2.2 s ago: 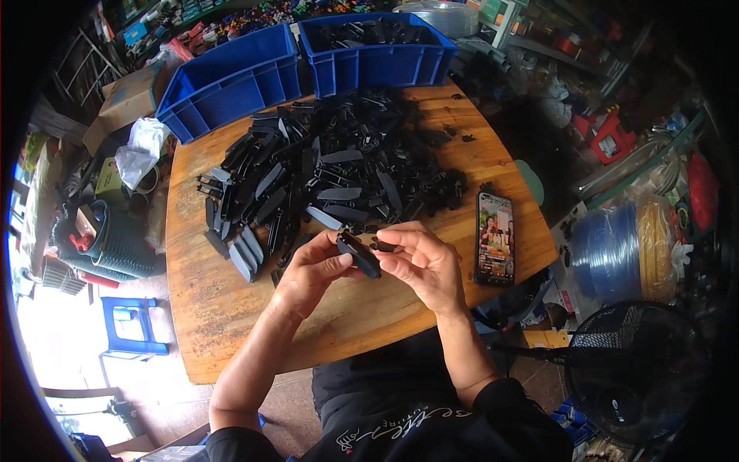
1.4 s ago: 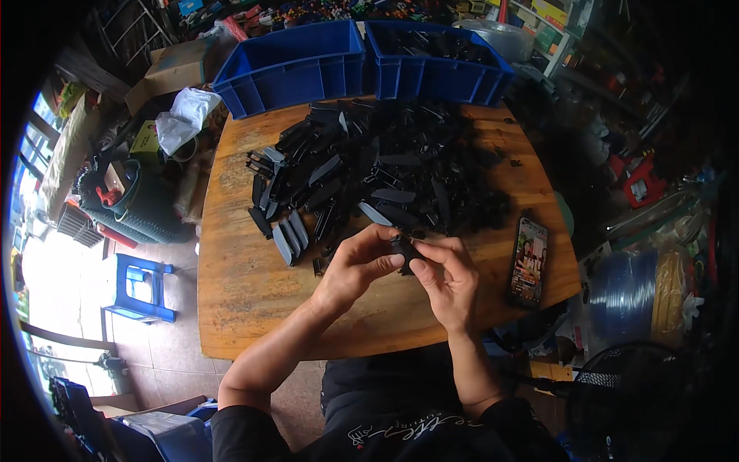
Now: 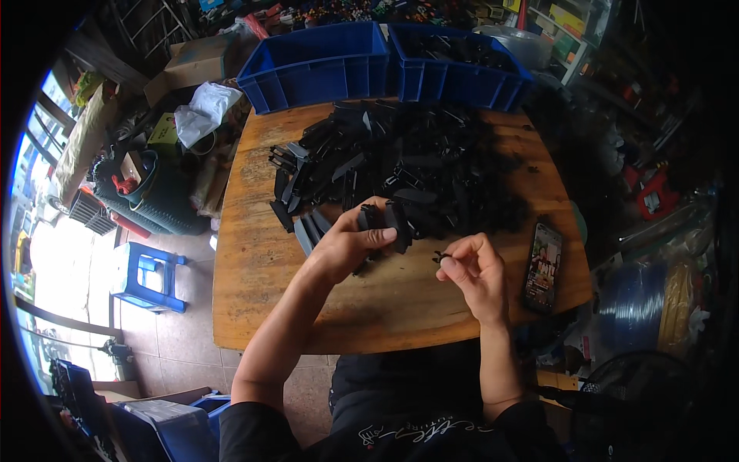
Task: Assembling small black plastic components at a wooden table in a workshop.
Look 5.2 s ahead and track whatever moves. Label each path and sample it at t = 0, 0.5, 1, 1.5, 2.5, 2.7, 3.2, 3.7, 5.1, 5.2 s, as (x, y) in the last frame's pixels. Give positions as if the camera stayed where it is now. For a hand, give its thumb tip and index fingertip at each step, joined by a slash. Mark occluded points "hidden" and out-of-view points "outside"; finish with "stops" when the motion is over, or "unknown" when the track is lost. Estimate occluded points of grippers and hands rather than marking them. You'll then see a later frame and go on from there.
bunch of black plastic blade parts: (387, 225) (401, 242) (410, 246) (410, 253) (406, 261) (409, 263) (377, 232) (389, 240) (392, 229) (390, 228)
small black plastic clip: (441, 258) (426, 243) hidden hidden hidden hidden hidden hidden hidden hidden
left hand: (396, 229)/(399, 212) (420, 256)/(419, 235) (424, 256)/(422, 237) (426, 268)/(424, 245) (421, 276)/(426, 247) (426, 279)/(426, 253) (398, 247)/(398, 230) (415, 251)/(421, 225) (398, 233)/(400, 218) (395, 231)/(396, 218)
right hand: (444, 259)/(446, 248) (425, 253)/(430, 234) (441, 260)/(439, 246) (439, 265)/(438, 258) (430, 263)/(426, 264) (430, 269)/(433, 269) (478, 236)/(480, 218) (466, 239)/(471, 222) (437, 262)/(435, 252) (440, 269)/(436, 258)

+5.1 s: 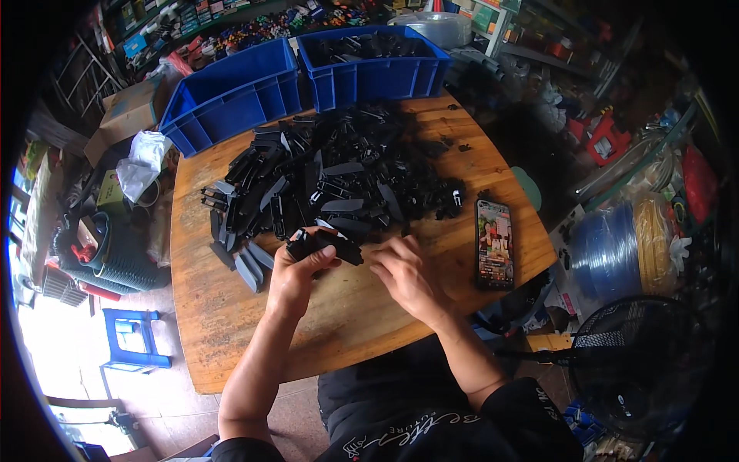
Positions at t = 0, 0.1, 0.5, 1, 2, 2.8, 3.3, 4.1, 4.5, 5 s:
bunch of black plastic blade parts: (324, 246) (323, 245) (325, 246) (341, 264) (335, 267) (322, 260) (326, 256) (336, 262) (328, 261) (319, 206)
small black plastic clip: hidden hidden (387, 277) (370, 265) hidden hidden hidden hidden hidden hidden
small black plastic clip: hidden hidden hidden hidden hidden (407, 281) (410, 284) (378, 267) (365, 266) hidden
left hand: (331, 249)/(331, 233) (328, 248)/(328, 233) (330, 250)/(332, 235) (357, 271)/(357, 252) (354, 272)/(354, 251) (327, 246)/(341, 235) (333, 253)/(335, 222) (355, 271)/(346, 240) (351, 268)/(337, 241) (328, 193)/(321, 171)
right hand: (381, 266)/(376, 257) (385, 272)/(379, 263) (398, 275)/(388, 265) (369, 275)/(371, 257) (368, 273)/(374, 272) (393, 204)/(398, 196) (410, 287)/(411, 272) (379, 280)/(379, 258) (367, 276)/(367, 263) (368, 239)/(362, 226)

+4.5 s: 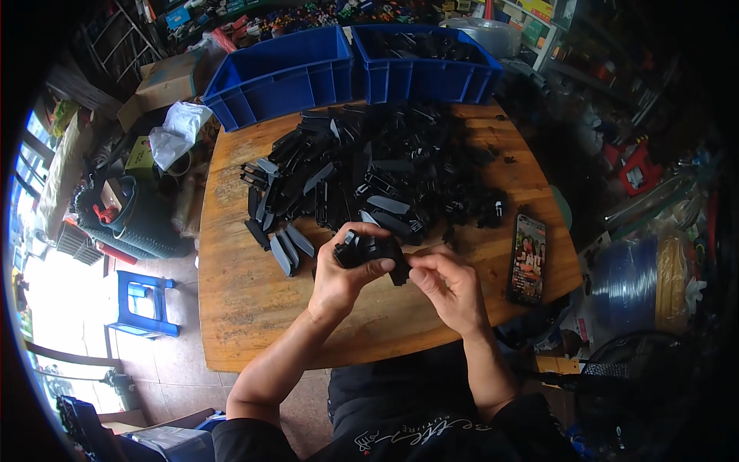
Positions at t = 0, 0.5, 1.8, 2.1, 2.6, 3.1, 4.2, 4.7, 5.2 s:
bunch of black plastic blade parts: (372, 253) (370, 197) hidden hidden hidden hidden hidden hidden hidden
small black plastic clip: hidden hidden (441, 257) (441, 266) (402, 268) hidden hidden hidden hidden
left hand: (395, 263)/(384, 234) (382, 186)/(375, 163) (355, 240)/(349, 221) (381, 264)/(384, 244) (389, 274)/(392, 255) (370, 255)/(372, 234) (408, 252)/(407, 227) (396, 250)/(399, 230) (392, 245)/(393, 227)
right hand: (409, 273)/(410, 261) (413, 236)/(410, 224) (450, 258)/(445, 249) (439, 275)/(441, 260) (407, 278)/(409, 267) (403, 246)/(404, 235) (411, 259)/(413, 241) (408, 249)/(410, 229) (415, 255)/(417, 249)

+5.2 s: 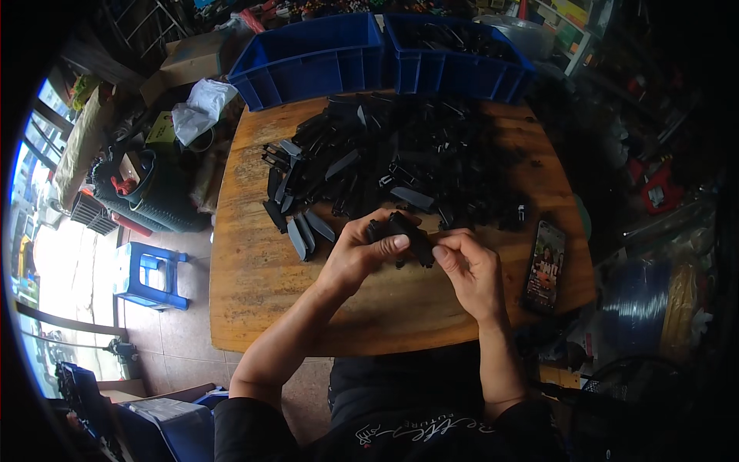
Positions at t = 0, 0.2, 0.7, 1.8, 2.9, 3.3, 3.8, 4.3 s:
bunch of black plastic blade parts: (401, 237) (401, 240) (391, 232) (364, 223) (386, 237) (387, 238) (384, 238) (395, 253)
small black plastic clip: hidden hidden hidden hidden (435, 237) (432, 236) (411, 244) hidden
left hand: (411, 240)/(413, 221) (412, 242)/(415, 223) (404, 232)/(406, 218) (374, 221)/(381, 206) (399, 248)/(401, 230) (405, 254)/(406, 228) (404, 254)/(403, 229) (414, 262)/(413, 239)
right hand: (433, 252)/(435, 246) (433, 247)/(435, 248) (421, 235)/(423, 235) (420, 242)/(417, 230) (441, 248)/(443, 234) (434, 244)/(436, 226) (414, 255)/(420, 241) (421, 258)/(430, 257)

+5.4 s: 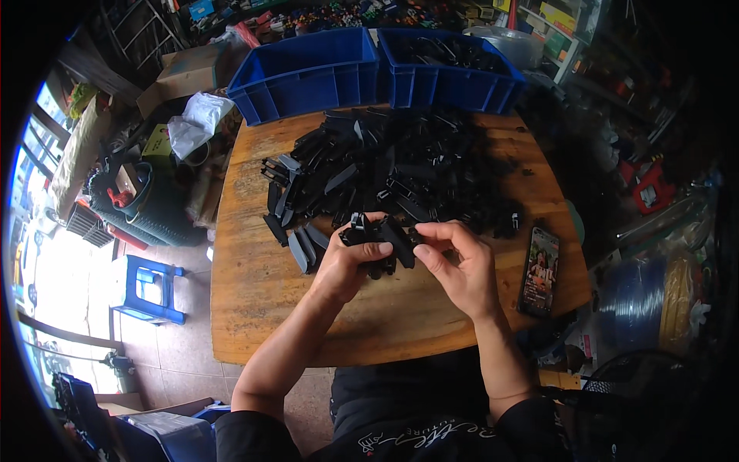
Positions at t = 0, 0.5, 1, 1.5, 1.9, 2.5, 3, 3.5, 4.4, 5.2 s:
bunch of black plastic blade parts: (378, 240) (385, 246) (385, 239) (413, 42) hidden hidden hidden hidden hidden hidden
bunch of black plastic blade parts: hidden hidden hidden hidden hidden (403, 258) (406, 272) (362, 248) (385, 259) (374, 261)
small black plastic clip: hidden hidden hidden (422, 281) (431, 277) (425, 264) hidden hidden hidden hidden
small black plastic clip: hidden hidden hidden hidden hidden hidden hidden hidden (438, 257) (399, 265)
left hand: (388, 247)/(389, 217) (397, 252)/(392, 225) (401, 243)/(395, 219) (422, 23)/(424, 26) (321, 220)/(327, 207) (401, 264)/(400, 227) (403, 280)/(402, 256) (361, 260)/(361, 234) (388, 260)/(390, 241) (387, 266)/(383, 245)
right hand: (420, 247)/(422, 228) (420, 254)/(423, 251) (418, 245)/(423, 247) (431, 289)/(428, 276) (437, 284)/(439, 273) (426, 275)/(430, 252) (423, 288)/(423, 275) (436, 267)/(439, 254) (438, 269)/(441, 248) (397, 268)/(403, 272)

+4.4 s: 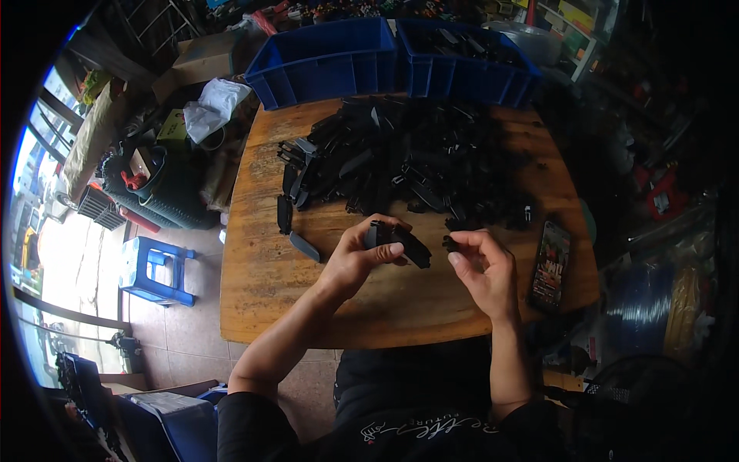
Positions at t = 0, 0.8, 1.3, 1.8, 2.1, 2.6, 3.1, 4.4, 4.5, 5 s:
bunch of black plastic blade parts: (398, 243) (387, 245) (302, 245) (356, 220) (394, 229) (386, 229) (382, 234) (379, 238) (378, 238) (272, 210)
small black plastic clip: (450, 244) (411, 250) hidden hidden hidden hidden hidden hidden hidden hidden
small black plastic clip: hidden hidden hidden (410, 227) (436, 213) (417, 225) (414, 240) hidden hidden hidden
left hand: (401, 244)/(404, 225) (400, 250)/(397, 229) (308, 247)/(309, 232) (364, 212)/(368, 192) (399, 222)/(407, 217) (403, 236)/(393, 214) (400, 243)/(392, 220) (398, 245)/(392, 223) (399, 243)/(393, 223) (283, 212)/(274, 198)
right hand: (451, 256)/(454, 235) (410, 252)/(416, 257) (387, 255)/(384, 251) (407, 240)/(406, 216) (433, 221)/(437, 204) (419, 233)/(422, 211) (417, 251)/(422, 240) (407, 247)/(410, 251) (406, 245)/(407, 246) (430, 224)/(430, 218)

